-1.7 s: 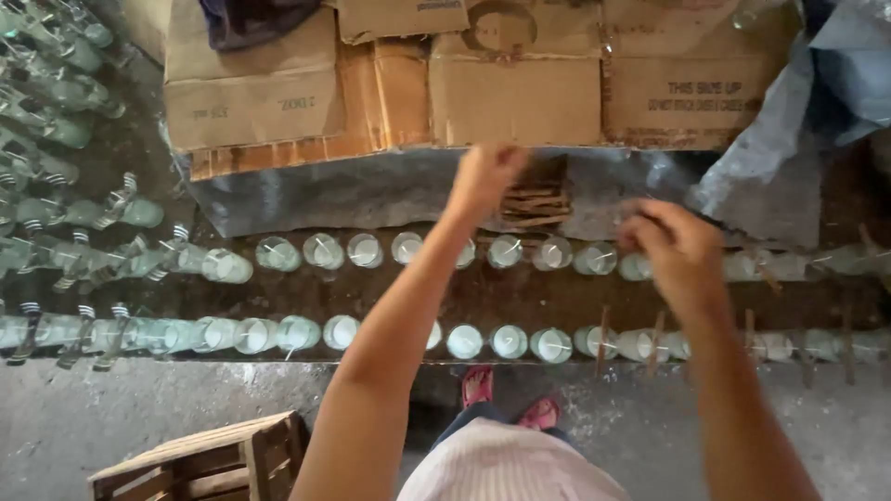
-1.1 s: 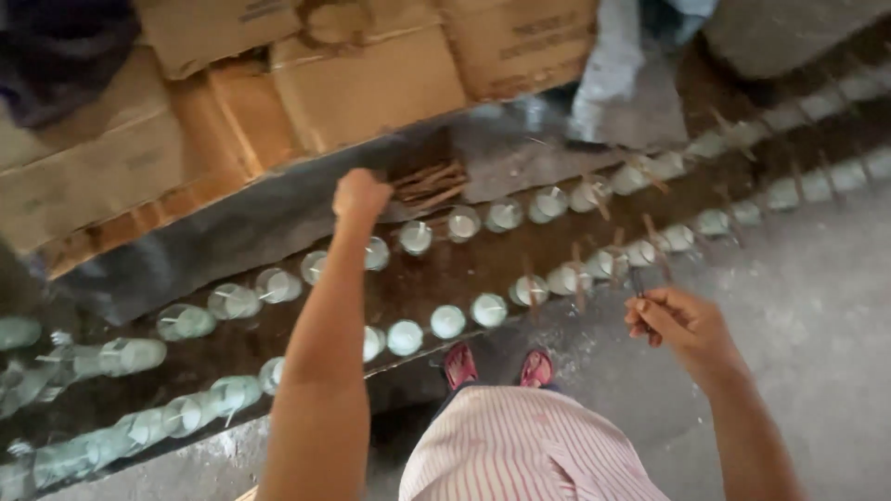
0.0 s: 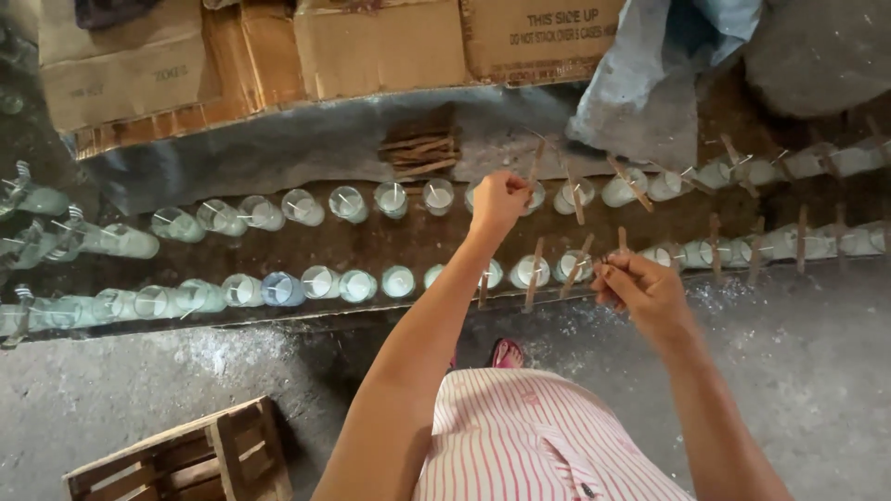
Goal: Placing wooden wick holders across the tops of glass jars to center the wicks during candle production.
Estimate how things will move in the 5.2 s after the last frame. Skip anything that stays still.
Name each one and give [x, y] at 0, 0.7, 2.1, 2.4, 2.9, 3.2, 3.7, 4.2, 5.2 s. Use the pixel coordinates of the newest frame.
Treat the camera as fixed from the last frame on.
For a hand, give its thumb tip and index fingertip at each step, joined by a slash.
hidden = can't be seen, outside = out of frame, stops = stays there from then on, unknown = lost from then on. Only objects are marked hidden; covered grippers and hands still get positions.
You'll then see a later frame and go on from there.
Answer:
flat wooden wick holder stick: [535, 164] [530, 181] stops
flat wooden wick holder stick: hidden hidden [457, 116] [486, 146] [477, 156] [496, 164] [446, 157] [471, 171] [481, 176]
small dark metal tool: [601, 270] [610, 268] [560, 259] [507, 193] [506, 203] [508, 197] [568, 201] [515, 215] [519, 222]
left hand: [529, 193]/[526, 192] [526, 203]/[528, 204] [460, 155]/[463, 147] [494, 184]/[497, 177] [481, 196]/[484, 188] [493, 200]/[493, 192] [450, 198]/[450, 189] [465, 209]/[472, 203] [474, 205]/[481, 198]
right hand: [608, 270]/[600, 271] [613, 273]/[604, 275] [561, 260]/[559, 259] [513, 206]/[505, 215] [509, 209]/[504, 221] [508, 201]/[506, 207] [571, 200]/[567, 204] [515, 221]/[513, 221] [526, 231]/[518, 233]

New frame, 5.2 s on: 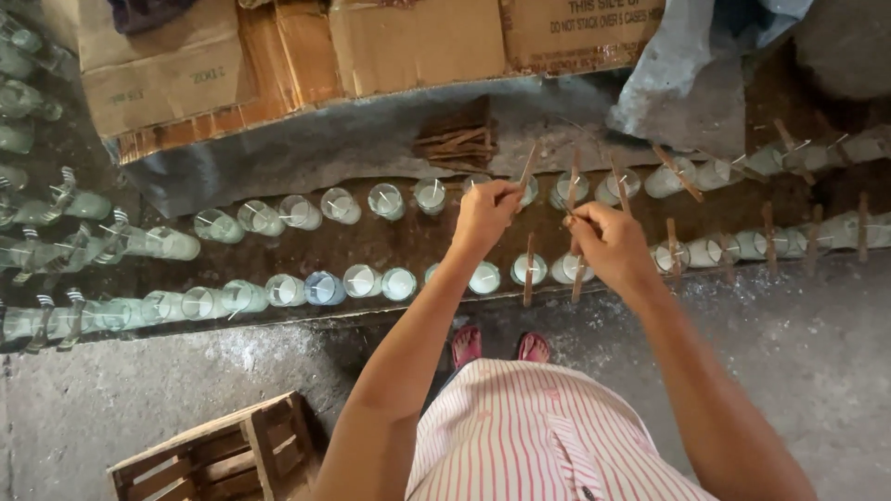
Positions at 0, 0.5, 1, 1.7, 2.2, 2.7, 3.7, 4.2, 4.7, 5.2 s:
flat wooden wick holder stick: hidden hidden hidden hidden hidden hidden hidden hidden [478, 165] [492, 199]
small dark metal tool: [568, 217] [575, 229] [574, 229] [534, 180] [534, 178] [544, 174] [585, 206] [568, 242] [501, 228] [498, 252]
left hand: [516, 200]/[522, 193] [521, 196]/[526, 195] [522, 195]/[527, 197] [512, 192]/[518, 193] [514, 192]/[516, 193] [513, 192]/[512, 196] [431, 142]/[437, 139] [421, 149]/[426, 152] [480, 192]/[481, 182] [488, 231]/[488, 219]
right hand: [576, 227]/[566, 229] [584, 234]/[573, 237] [585, 236]/[571, 240] [529, 188]/[523, 189] [528, 188]/[524, 187] [534, 188]/[532, 181] [576, 221]/[570, 207] [564, 254]/[557, 239] [509, 229]/[498, 229] [506, 252]/[492, 259]

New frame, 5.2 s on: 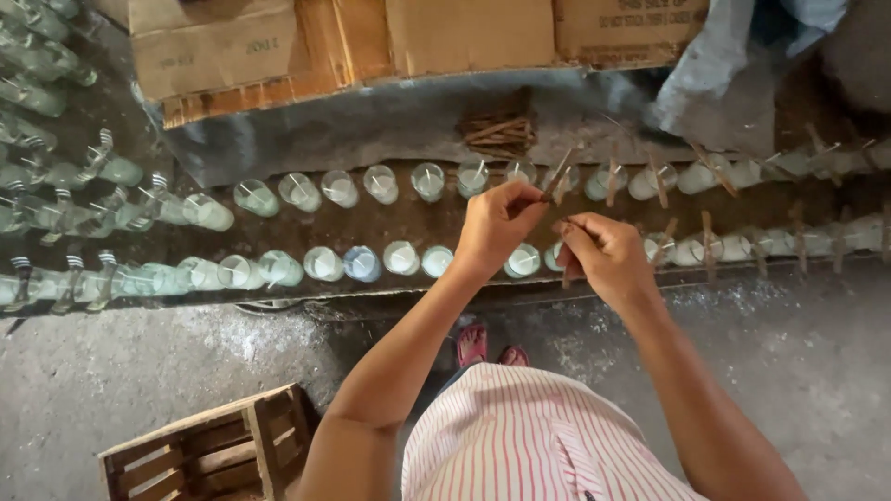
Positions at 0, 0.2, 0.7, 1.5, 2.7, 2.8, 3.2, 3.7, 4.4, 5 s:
flat wooden wick holder stick: [557, 177] [582, 198] [551, 266] [545, 262] [523, 256] stops
flat wooden wick holder stick: hidden hidden hidden hidden hidden hidden hidden hidden [507, 121] [482, 176]
small dark metal tool: [560, 228] [574, 235] [603, 267] hidden hidden hidden hidden hidden hidden hidden
left hand: [545, 210]/[545, 199] [561, 227]/[562, 216] [539, 250]/[542, 250] [526, 265]/[521, 259] [502, 257]/[507, 248] [496, 255]/[501, 246] [457, 172]/[459, 168] [476, 144]/[477, 137] [490, 153]/[494, 138] [475, 211]/[474, 200]
right hand: [569, 229]/[552, 236] [582, 234]/[566, 245] [594, 268]/[591, 261] [549, 281]/[540, 283] [527, 280]/[520, 285] [527, 281]/[521, 283] [530, 291]/[527, 289] [578, 340]/[572, 336] [544, 246]/[535, 243] [492, 225]/[481, 244]

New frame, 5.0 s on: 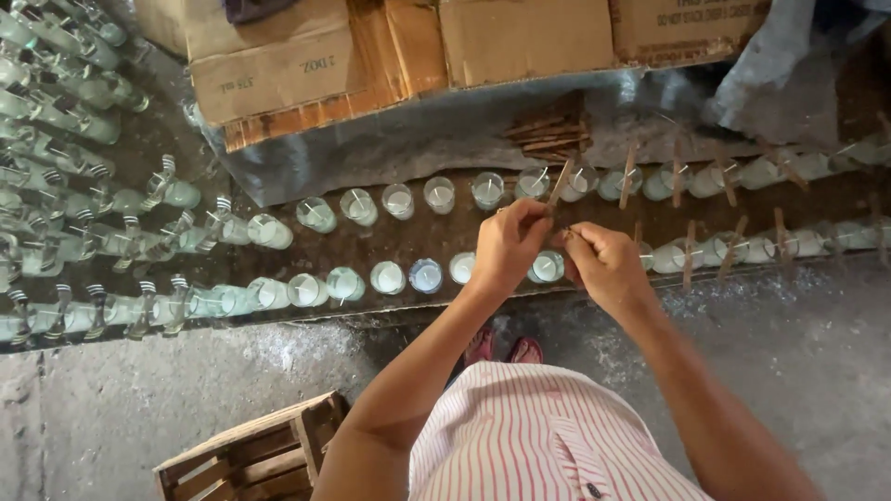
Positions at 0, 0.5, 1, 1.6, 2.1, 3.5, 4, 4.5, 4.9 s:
flat wooden wick holder stick: [558, 188] [558, 224] [570, 273] [582, 276] [568, 263] [566, 258] [574, 266] [568, 257] [568, 257]
left hand: [550, 223]/[549, 212] [538, 219]/[545, 220] [543, 254]/[548, 253] [543, 268]/[558, 262] [551, 266]/[554, 262] stops
right hand: [571, 238]/[560, 256] [581, 245]/[572, 282] [600, 277]/[596, 269] [578, 304]/[567, 303] [558, 289]/[548, 292] [551, 285]/[541, 285] [562, 287]/[551, 286] [558, 282]/[544, 284] [558, 282]/[542, 284]

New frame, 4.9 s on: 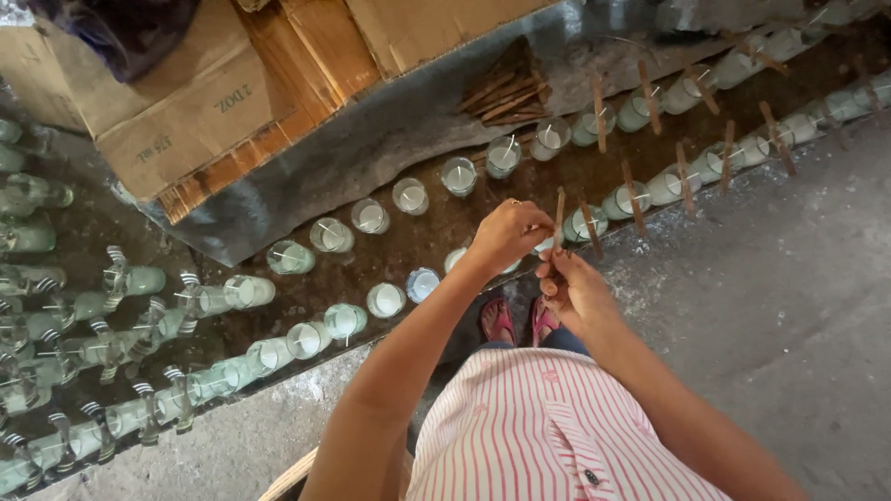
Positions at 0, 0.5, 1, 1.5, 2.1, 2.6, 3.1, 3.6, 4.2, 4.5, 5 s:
flat wooden wick holder stick: [560, 221] [559, 221] [552, 223] [567, 239] [572, 262] [573, 267] [546, 265] [565, 259] [554, 225] stops
left hand: [549, 235]/[552, 233] [547, 234]/[550, 233] [551, 213]/[551, 197] [550, 225]/[552, 224] [564, 243]/[563, 240] [570, 261]/[571, 255] [528, 249]/[527, 244] [551, 238]/[547, 227] [542, 235]/[539, 231] stops
right hand: [557, 249]/[541, 256] [557, 248]/[544, 260] [556, 255]/[545, 261] [583, 262]/[574, 265] [590, 271]/[580, 276] [587, 272]/[578, 278] [613, 297]/[601, 302] [577, 279]/[564, 285] [557, 257]/[545, 266] [552, 258]/[540, 264] [551, 258]/[537, 264]

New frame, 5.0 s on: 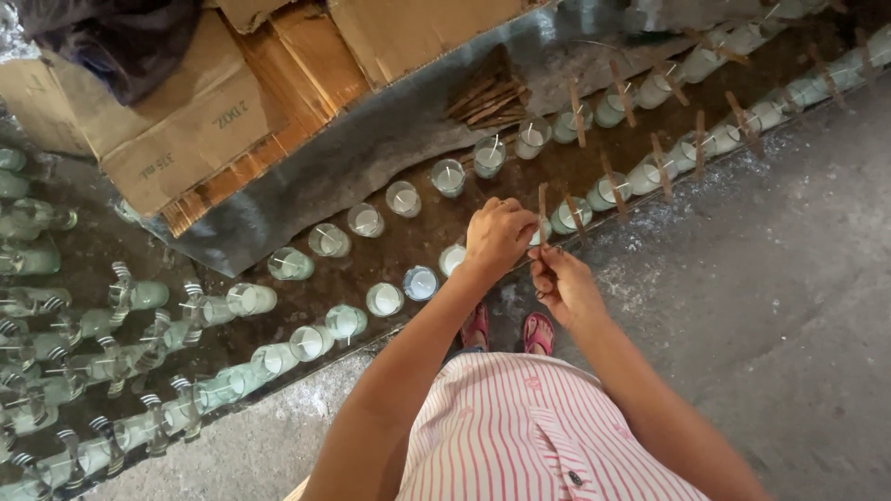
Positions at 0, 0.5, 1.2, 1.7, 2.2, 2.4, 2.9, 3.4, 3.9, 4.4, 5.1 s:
flat wooden wick holder stick: [543, 217] [544, 219] [544, 222] [541, 221] [544, 235] [543, 234] [539, 235] [540, 234] [553, 224] [547, 219] [545, 222]
left hand: [534, 228]/[531, 228] [536, 229]/[533, 226] [536, 231]/[534, 230] [536, 232]/[533, 227] [542, 204]/[548, 202] [539, 206]/[545, 200] [528, 207]/[541, 202] [531, 208]/[541, 204] [538, 230]/[537, 226] stops
right hand: [544, 247]/[531, 254] [546, 249]/[534, 257] [543, 251]/[533, 256] [542, 257]/[532, 264] [561, 259]/[541, 260] [551, 261]/[544, 260] [546, 257]/[539, 259] [553, 261]/[542, 262] [555, 251]/[544, 256] [547, 249]/[537, 252] [542, 250]/[534, 255]

